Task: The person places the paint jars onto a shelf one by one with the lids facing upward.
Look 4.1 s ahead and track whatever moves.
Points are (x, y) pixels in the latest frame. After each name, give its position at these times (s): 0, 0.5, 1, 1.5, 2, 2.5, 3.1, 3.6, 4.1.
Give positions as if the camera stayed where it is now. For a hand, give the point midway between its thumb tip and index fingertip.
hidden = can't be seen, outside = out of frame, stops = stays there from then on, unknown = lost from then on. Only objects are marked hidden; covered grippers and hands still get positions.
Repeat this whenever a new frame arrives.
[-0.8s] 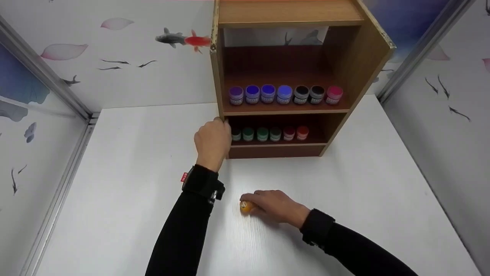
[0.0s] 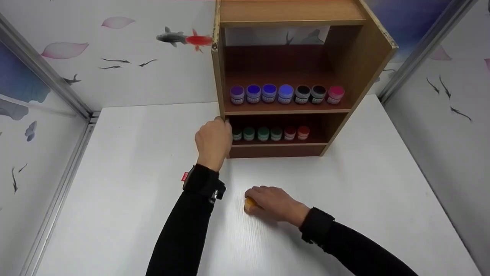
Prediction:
orange-yellow paint jar: (250, 205) (252, 204) (255, 200) (268, 191) (289, 173) (311, 156) (321, 136) (317, 133) (316, 133)
right hand: (252, 203) (253, 205) (258, 201) (271, 190) (292, 174) (311, 159) (325, 135) (322, 134) (320, 132)

